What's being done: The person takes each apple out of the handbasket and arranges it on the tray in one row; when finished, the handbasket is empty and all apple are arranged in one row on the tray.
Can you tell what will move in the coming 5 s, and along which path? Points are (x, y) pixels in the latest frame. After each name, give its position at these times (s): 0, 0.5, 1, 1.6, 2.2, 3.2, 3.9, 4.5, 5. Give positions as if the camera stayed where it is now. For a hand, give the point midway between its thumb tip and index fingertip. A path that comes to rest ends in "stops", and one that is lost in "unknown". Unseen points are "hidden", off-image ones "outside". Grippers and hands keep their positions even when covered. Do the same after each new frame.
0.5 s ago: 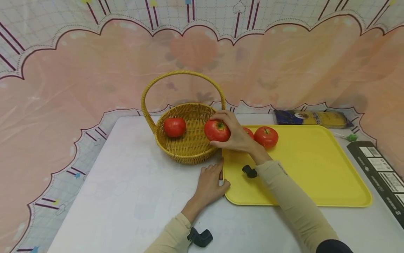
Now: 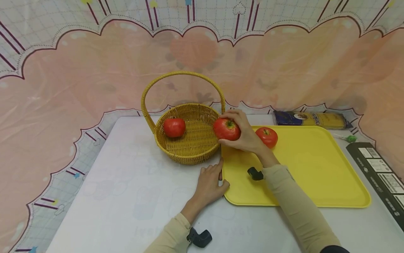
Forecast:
red apple: (227, 129) (234, 129) (242, 130) (251, 129) (264, 126) (279, 126) (288, 126) (291, 131) (290, 133)
right hand: (217, 129) (224, 129) (232, 128) (242, 126) (255, 123) (268, 121) (278, 120) (281, 125) (281, 126)

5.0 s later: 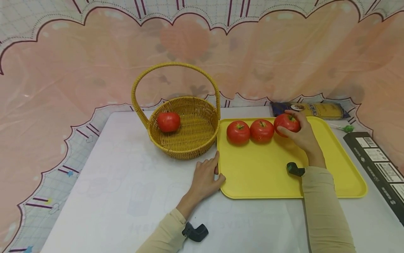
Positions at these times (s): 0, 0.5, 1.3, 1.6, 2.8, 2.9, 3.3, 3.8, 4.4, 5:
right hand: (278, 119) (277, 122) (277, 122) (278, 119) (242, 120) (239, 121) (223, 123) (207, 125) (192, 124) (180, 125)

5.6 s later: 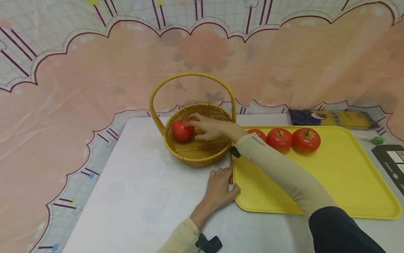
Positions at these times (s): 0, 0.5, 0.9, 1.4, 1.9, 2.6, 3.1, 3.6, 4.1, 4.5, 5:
red apple: (183, 130) (183, 135) (183, 135) (183, 136) (181, 136) (183, 136) (186, 134) (190, 132) (196, 132) (202, 132) (207, 131)
right hand: (186, 133) (181, 132) (177, 128) (172, 134) (172, 137) (173, 137) (177, 134) (181, 133) (187, 133) (192, 131) (196, 132)

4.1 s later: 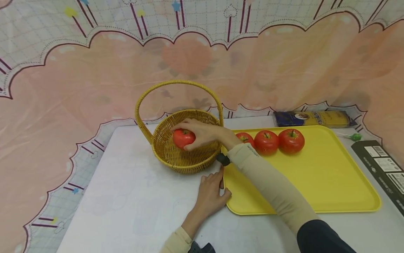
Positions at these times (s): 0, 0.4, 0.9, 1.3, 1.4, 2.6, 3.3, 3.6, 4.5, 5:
red apple: (184, 138) (189, 138) (194, 137) (203, 136) (204, 137) (224, 143) (236, 140) (247, 135) (273, 128) (296, 125)
right hand: (174, 140) (179, 138) (184, 138) (192, 137) (193, 137) (215, 145) (231, 145) (243, 139) (267, 124) (290, 120)

